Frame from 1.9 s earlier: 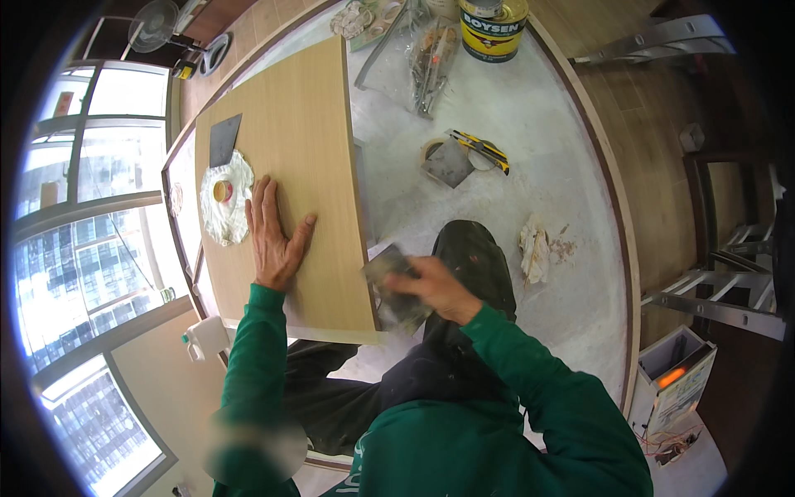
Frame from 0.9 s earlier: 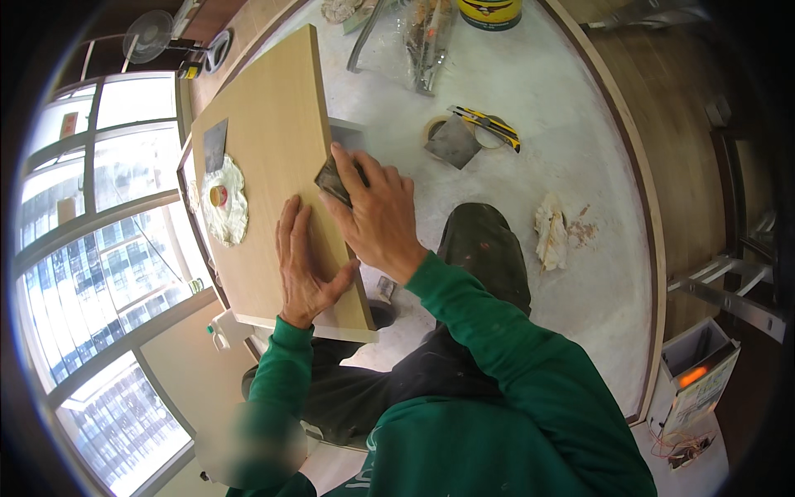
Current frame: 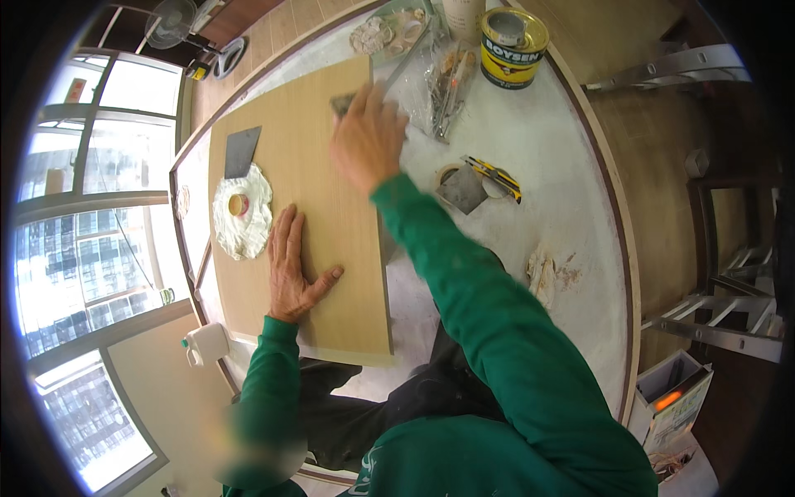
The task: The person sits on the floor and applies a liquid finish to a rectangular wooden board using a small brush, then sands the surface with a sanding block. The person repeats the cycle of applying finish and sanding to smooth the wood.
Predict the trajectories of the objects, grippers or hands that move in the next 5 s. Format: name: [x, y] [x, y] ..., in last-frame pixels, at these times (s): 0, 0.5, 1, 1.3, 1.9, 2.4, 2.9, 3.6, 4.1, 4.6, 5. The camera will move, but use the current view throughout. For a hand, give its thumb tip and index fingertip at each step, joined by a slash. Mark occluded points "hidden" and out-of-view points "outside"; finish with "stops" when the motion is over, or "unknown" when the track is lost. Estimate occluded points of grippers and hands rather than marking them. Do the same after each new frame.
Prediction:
dark sanding block: [349, 108] [419, 286] [540, 253] [531, 250] hidden hidden hidden [509, 276] stops
left hand: [340, 270]/[299, 216] [336, 260]/[298, 215] [306, 390]/[294, 380] [322, 405]/[314, 396] [171, 325]/[175, 315] [166, 350]/[172, 338] [180, 331]/[186, 324] [196, 329]/[198, 323] [164, 299]/[169, 291] [165, 311]/[169, 301] [177, 321]/[178, 311]
right hand: [337, 120]/[371, 86] [407, 306]/[422, 263] [518, 275]/[534, 245] [521, 261]/[540, 228] [450, 299]/[453, 292] [397, 254]/[401, 238] [475, 247]/[477, 237] [523, 249]/[520, 248] [415, 181]/[413, 175] [408, 209]/[409, 197] [555, 265]/[554, 263]

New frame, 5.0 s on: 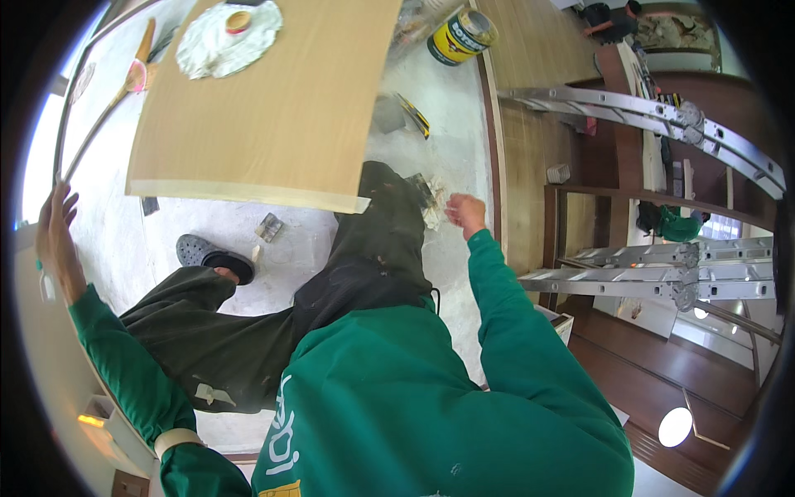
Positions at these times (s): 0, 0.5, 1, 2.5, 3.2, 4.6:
thin wooden-handled paintbrush: hidden hidden hidden outside outside [299, 10]
left hand: [59, 188]/[59, 183] [82, 184]/[82, 184] [89, 160]/[90, 160] [51, 160]/[57, 160] [58, 153]/[63, 155] [52, 156]/[58, 157]
right hand: [453, 195]/[449, 195] [415, 218]/[419, 229] [450, 218]/[451, 218] outside outside [309, 7]/[306, 1]

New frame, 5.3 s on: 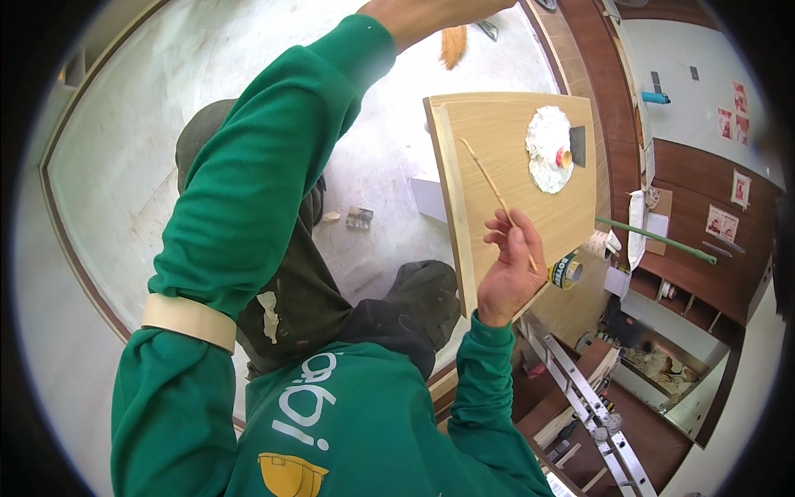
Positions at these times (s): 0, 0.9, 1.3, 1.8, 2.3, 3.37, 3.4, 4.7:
thin wooden-handled paintbrush: [498, 199] [476, 174] [471, 167] [472, 174] [478, 186] [594, 204] [593, 202] [588, 197]
left hand: outside outside outside outside outside outside outside [500, 1]/outside
right hand: [517, 229]/[513, 208] [488, 196]/[486, 176] [482, 185]/[481, 167] [484, 194]/[482, 176] [490, 206]/[488, 188] [601, 219]/[594, 210] [601, 213]/[595, 204] [589, 192]/[584, 185]

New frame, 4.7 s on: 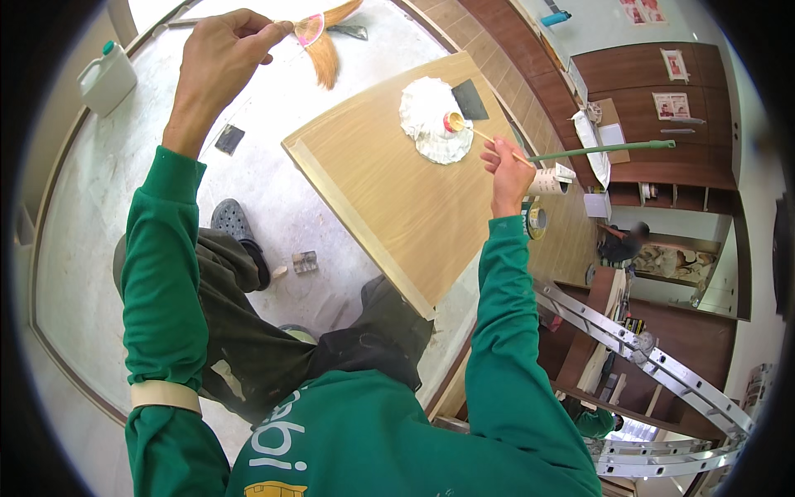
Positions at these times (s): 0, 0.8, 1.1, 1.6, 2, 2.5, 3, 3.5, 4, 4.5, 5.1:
thin wooden-handled paintbrush: [499, 145] [498, 156] [493, 161] [399, 242] [396, 231] [397, 228] [395, 226] [399, 232] [408, 272] [512, 178] [483, 129]
left hand: [286, 26]/[272, 31] [285, 25]/[273, 35] [282, 24]/[267, 37] [277, 29]/[267, 46] [261, 27]/[247, 51] [263, 20]/[246, 46] [262, 17]/[242, 45] [269, 11]/[258, 26] [250, 31]/[246, 29] [338, 44]/[319, 48] [347, 48]/[325, 53]
right hand: [497, 141]/[490, 136] [499, 159]/[498, 152] [515, 183]/[503, 170] [409, 247]/[398, 232] [401, 235]/[394, 220] [403, 232]/[396, 217] [398, 228]/[391, 213] [388, 232]/[381, 219] [408, 273]/[398, 261] [516, 178]/[507, 168] [481, 126]/[475, 127]

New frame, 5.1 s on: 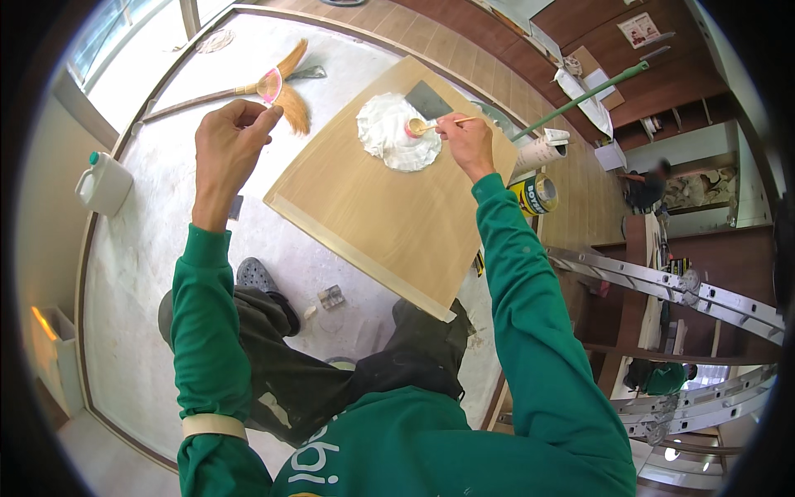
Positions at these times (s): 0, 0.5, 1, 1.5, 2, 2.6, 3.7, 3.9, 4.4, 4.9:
thin wooden-handled paintbrush: [447, 123] [457, 124] [464, 146] [460, 146] [464, 291] [403, 296] [385, 286] [389, 286] [402, 294] [405, 297]
left hand: [277, 107]/[266, 116] [274, 107]/[264, 115] [270, 105]/[260, 115] [262, 103]/[252, 112] [254, 104]/[244, 117] [243, 121]/[237, 134] [240, 118]/[234, 131] [239, 118]/[233, 131] [238, 118]/[232, 132] [248, 118]/[240, 131]
right hand: [443, 121]/[440, 124] [455, 120]/[448, 121] [466, 144]/[459, 139] [461, 148]/[457, 139] [458, 277]/[446, 261] [401, 295]/[392, 282] [380, 285]/[372, 273] [382, 286]/[375, 273] [400, 294]/[391, 283] [401, 297]/[393, 286]

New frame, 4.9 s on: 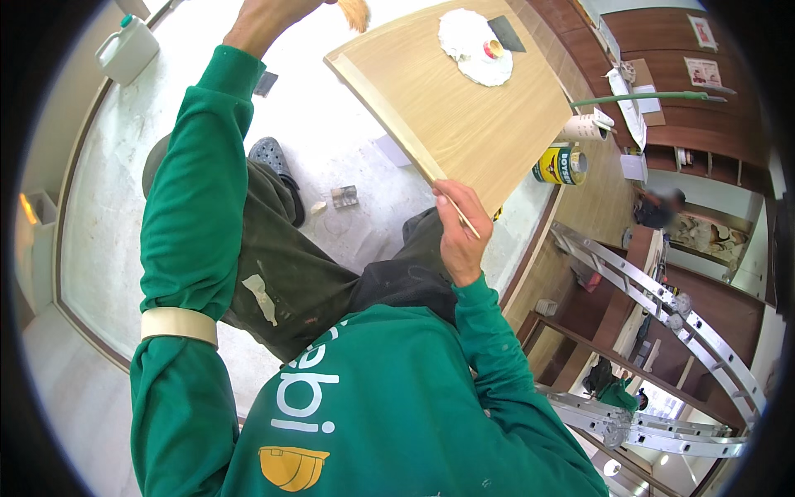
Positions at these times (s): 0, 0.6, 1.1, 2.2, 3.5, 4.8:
thin wooden-handled paintbrush: [448, 199] [475, 192] [530, 62] [532, 84] [455, 235] [441, 211]
right hand: [444, 198]/[439, 184] [484, 194]/[479, 179] [532, 57]/[525, 57] [537, 82]/[528, 76] [456, 242]/[454, 227] [441, 216]/[439, 201]

